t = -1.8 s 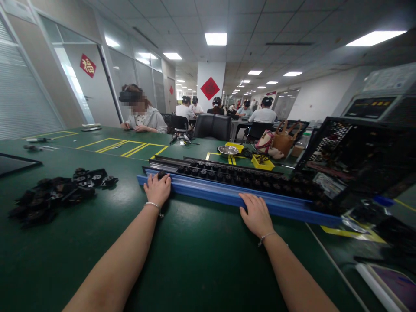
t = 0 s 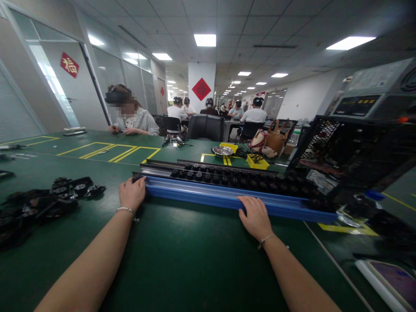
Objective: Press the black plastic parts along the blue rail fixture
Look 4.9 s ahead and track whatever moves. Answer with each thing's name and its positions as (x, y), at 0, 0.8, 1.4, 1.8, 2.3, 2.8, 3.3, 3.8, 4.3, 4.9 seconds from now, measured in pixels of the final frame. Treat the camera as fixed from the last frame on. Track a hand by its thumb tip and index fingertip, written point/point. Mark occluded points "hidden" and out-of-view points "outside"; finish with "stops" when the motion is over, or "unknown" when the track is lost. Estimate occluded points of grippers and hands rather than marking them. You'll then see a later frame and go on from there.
small black plastic part: (320, 205) (320, 205) (320, 205) (320, 205) (320, 205) (320, 205) (320, 205) (307, 204) (294, 203) (290, 202)
right hand: (242, 209)/(237, 198) (242, 208)/(238, 199) (242, 208)/(238, 199) (243, 209)/(238, 199) (244, 208)/(239, 199) (243, 209)/(239, 199) (298, 204)/(310, 196) (297, 205)/(302, 199) (291, 204)/(294, 197) (287, 204)/(289, 197)

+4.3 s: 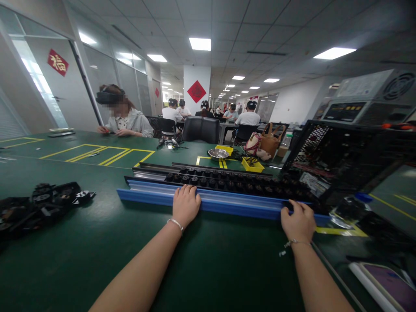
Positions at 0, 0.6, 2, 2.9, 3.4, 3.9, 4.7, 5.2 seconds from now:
small black plastic part: (289, 206) (286, 206) (281, 206) (277, 206) (274, 205) (271, 205) (268, 204) (265, 204)
right hand: (286, 207)/(289, 200) (283, 207)/(284, 200) (277, 206)/(277, 200) (273, 207)/(272, 200) (270, 206)/(269, 199) (267, 207)/(265, 199) (265, 206)/(263, 198) (262, 206)/(259, 197)

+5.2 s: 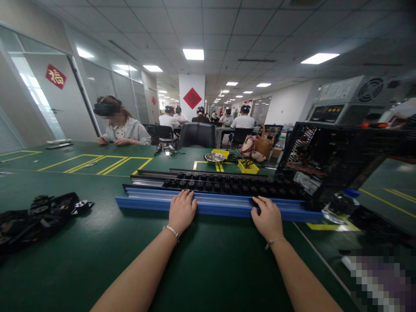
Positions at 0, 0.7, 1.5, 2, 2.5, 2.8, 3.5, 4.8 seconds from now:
small black plastic part: (256, 204) (253, 204) (250, 203) (249, 203) (248, 202) (247, 202) (245, 202) (239, 201)
right hand: (256, 207)/(254, 198) (254, 208)/(251, 198) (250, 208)/(247, 198) (249, 208)/(246, 198) (249, 209)/(245, 198) (248, 208)/(245, 198) (247, 209)/(243, 198) (242, 211)/(238, 198)

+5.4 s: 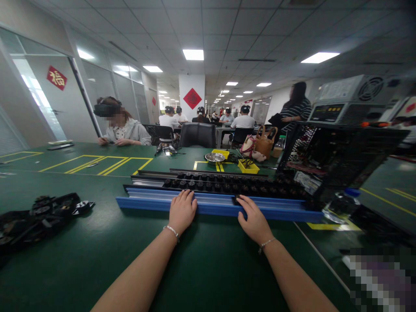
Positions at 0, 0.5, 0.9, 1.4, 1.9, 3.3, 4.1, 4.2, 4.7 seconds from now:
small black plastic part: (237, 201) (234, 200) (232, 200) (230, 200) (227, 200) (220, 199) (216, 199) stops
left hand: (195, 200)/(194, 193) (195, 200)/(194, 192) (195, 200)/(195, 192) (195, 200)/(195, 192) (195, 200)/(194, 192) (216, 219)/(219, 198) (216, 218)/(222, 199) stops
right hand: (241, 212)/(236, 199) (239, 213)/(233, 199) (238, 213)/(232, 199) (238, 214)/(234, 202) (235, 216)/(230, 202) (229, 217)/(222, 202) (233, 215)/(228, 199) stops

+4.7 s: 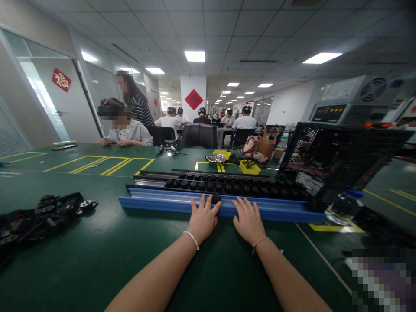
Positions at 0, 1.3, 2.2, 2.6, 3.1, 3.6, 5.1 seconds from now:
small black plastic part: (216, 199) (210, 199) (207, 199) (205, 198) (202, 198) (200, 198) (194, 198)
left hand: (216, 218)/(222, 202) (214, 214)/(215, 202) (211, 213)/(210, 202) (210, 215)/(212, 197) (208, 213)/(209, 199) (204, 212)/(205, 198) (196, 216)/(198, 197)

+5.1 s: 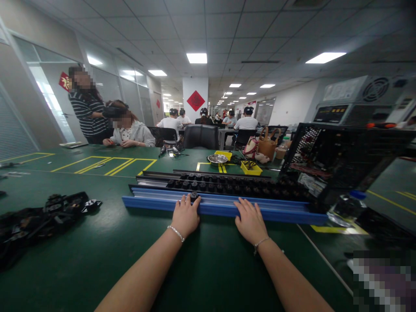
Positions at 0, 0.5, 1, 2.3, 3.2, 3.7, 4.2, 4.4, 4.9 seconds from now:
small black plastic part: (195, 198) (193, 198) (192, 198) (188, 197) (182, 197) (179, 196) (177, 195) stops
left hand: (198, 216)/(199, 197) (196, 216)/(197, 197) (196, 216)/(196, 197) (194, 214)/(192, 197) (189, 212)/(187, 196) (187, 211)/(184, 195) (185, 211)/(182, 195) stops

